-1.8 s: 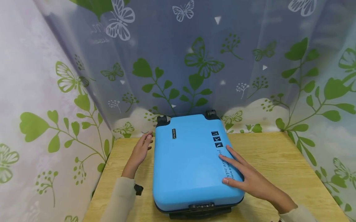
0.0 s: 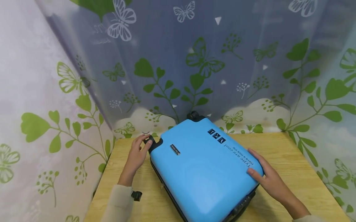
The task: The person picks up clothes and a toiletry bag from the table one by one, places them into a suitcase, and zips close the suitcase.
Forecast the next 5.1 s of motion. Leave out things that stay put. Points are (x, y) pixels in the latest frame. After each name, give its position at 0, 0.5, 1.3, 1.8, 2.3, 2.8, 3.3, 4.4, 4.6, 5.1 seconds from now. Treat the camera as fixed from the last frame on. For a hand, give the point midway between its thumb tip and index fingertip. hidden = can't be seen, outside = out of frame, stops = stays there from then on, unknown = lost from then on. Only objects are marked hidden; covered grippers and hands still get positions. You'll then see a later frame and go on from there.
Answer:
blue hard-shell suitcase: (204, 169) (204, 168) (201, 164) (198, 162) (198, 161) (198, 161) (199, 156) (197, 151) stops
left hand: (153, 137) (155, 135) (149, 153) (149, 159) (154, 147) (154, 146) (155, 150) (155, 150) (155, 150) (164, 157)
right hand: (244, 155) (245, 165) (248, 145) (241, 136) (236, 155) (234, 161) (233, 150) (229, 137) (228, 139) (221, 152)

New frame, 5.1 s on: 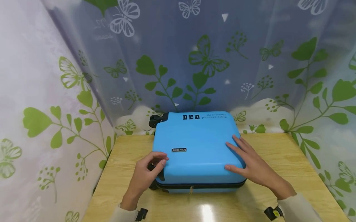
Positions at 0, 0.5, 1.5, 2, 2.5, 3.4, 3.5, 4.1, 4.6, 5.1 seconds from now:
left hand: (166, 157) (182, 185) (193, 189) (187, 190) (171, 190) (147, 176) (145, 175) (150, 151) (158, 135) (158, 140)
right hand: (223, 152) (224, 155) (224, 156) (224, 156) (225, 156) (225, 156) (225, 156) (225, 156) (226, 157) (230, 155)

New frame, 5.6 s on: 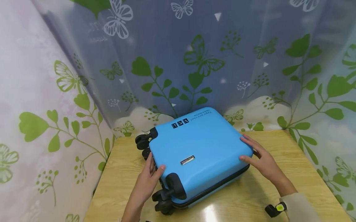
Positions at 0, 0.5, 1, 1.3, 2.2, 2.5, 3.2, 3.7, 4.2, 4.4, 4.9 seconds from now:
left hand: (159, 155) (155, 144) (158, 128) (159, 126) (154, 144) (155, 150) (160, 141) (160, 142) (162, 148) (164, 150) (172, 155)
right hand: (238, 145) (241, 144) (238, 149) (234, 152) (232, 137) (231, 131) (228, 149) (224, 155) (228, 142) (228, 139) (229, 139)

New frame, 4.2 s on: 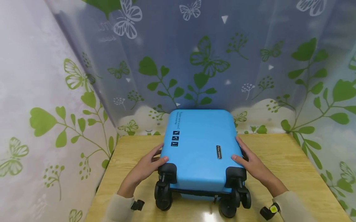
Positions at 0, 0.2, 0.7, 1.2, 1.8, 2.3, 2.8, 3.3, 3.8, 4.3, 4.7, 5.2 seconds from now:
left hand: (167, 148) (168, 149) (177, 154) (206, 176) (216, 197) (222, 196) (212, 195) (189, 195) (167, 194) (158, 175) (160, 147) (170, 144)
right hand: (232, 143) (232, 140) (233, 139) (233, 140) (234, 140) (227, 151) (221, 161) (221, 161) (222, 161) (221, 161) (235, 150) (237, 150)

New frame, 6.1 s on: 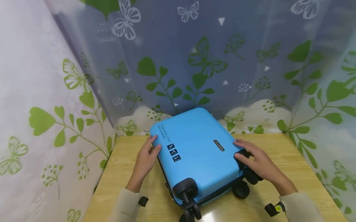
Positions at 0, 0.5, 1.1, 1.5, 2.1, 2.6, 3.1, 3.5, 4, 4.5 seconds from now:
left hand: (160, 138) (158, 123) (154, 128) (150, 137) (153, 132) (153, 132) (152, 137) (156, 142) (200, 187) (212, 202)
right hand: (231, 146) (226, 158) (230, 154) (235, 147) (231, 147) (228, 148) (229, 140) unknown

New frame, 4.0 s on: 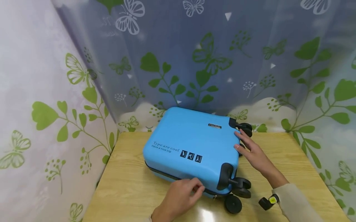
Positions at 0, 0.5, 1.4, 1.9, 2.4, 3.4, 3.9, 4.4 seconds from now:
left hand: (203, 185) (214, 200) (189, 187) (144, 146) (151, 140) (157, 143) (165, 150) unknown

